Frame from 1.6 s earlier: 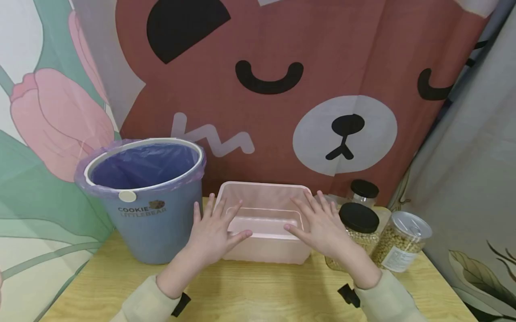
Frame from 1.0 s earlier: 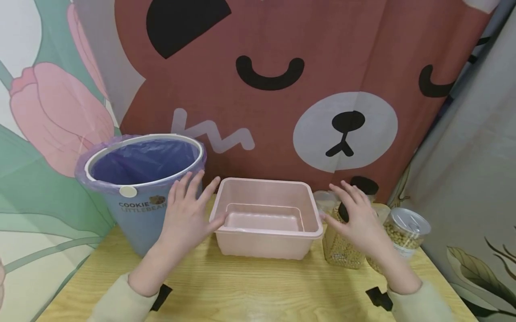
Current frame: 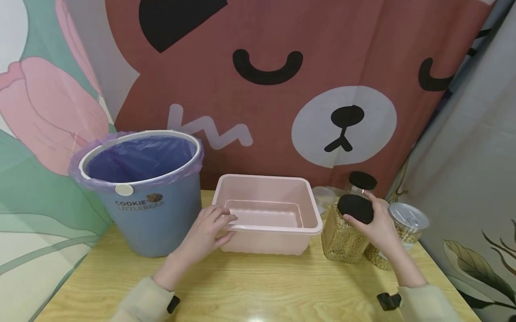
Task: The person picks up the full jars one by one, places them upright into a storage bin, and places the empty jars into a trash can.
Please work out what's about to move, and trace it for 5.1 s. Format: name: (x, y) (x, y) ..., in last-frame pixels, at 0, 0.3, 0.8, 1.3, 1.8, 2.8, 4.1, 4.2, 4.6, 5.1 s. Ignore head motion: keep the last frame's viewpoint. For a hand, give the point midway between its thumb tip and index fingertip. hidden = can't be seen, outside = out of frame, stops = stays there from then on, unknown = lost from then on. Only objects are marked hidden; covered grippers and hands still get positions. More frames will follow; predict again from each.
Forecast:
square jar of soybeans with black lid: (347, 231) (346, 231) (339, 226) (339, 228) (337, 229) (337, 227) (333, 181) (326, 179) (293, 178) (258, 189)
right hand: (359, 203) (358, 204) (348, 203) (359, 193) (339, 203) (345, 206) (338, 149) (330, 147) (294, 148) (257, 165)

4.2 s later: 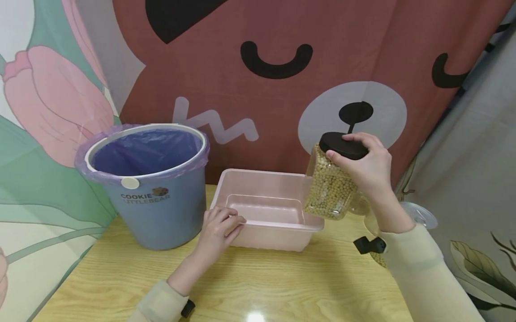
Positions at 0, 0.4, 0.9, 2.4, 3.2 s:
square jar of soybeans with black lid: (335, 177) (300, 175) (264, 186) (240, 199) (243, 198)
right hand: (339, 145) (302, 145) (263, 161) (240, 187) (280, 164)

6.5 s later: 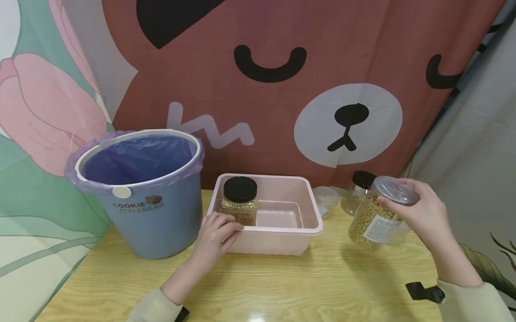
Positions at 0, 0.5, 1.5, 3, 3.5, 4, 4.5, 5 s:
round jar of soybeans with silver lid: (382, 215) (364, 187) (303, 179) (283, 205) stops
left hand: (244, 232) (244, 231) (244, 232) (244, 232) (244, 232) (238, 229) (194, 193) (175, 175)
right hand: (393, 191) (373, 157) (306, 154) (282, 195) (291, 189) (329, 182) (374, 189) (393, 206)

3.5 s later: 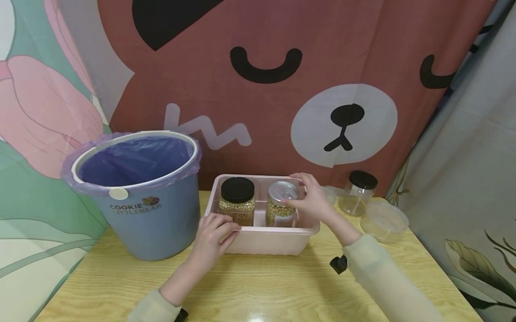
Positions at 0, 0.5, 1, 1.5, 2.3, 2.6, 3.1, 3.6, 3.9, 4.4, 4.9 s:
wide empty clear plastic container: (384, 221) (384, 221) (384, 221) (384, 221) (380, 219) (380, 219) (379, 218) (377, 218) (376, 214) (369, 200) (359, 177)
left hand: (241, 232) (236, 230) (191, 194) (172, 176) (174, 183) stops
right hand: (288, 189) (326, 182) (370, 188) (389, 204) (392, 216) (394, 217) (391, 218) (393, 217) (392, 211) (385, 195) (369, 170)

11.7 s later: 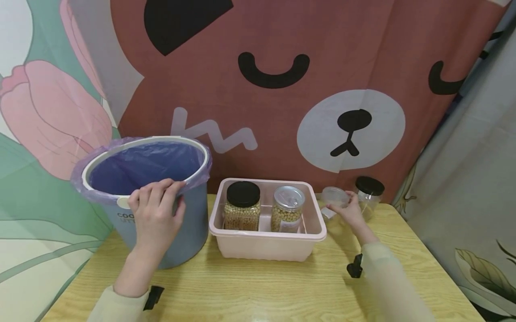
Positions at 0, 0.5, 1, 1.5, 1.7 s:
small empty clear jar with white label: (333, 203) (338, 197) (340, 187) (329, 166) hidden
right hand: (341, 199) (347, 190) (347, 177) (335, 154) unknown

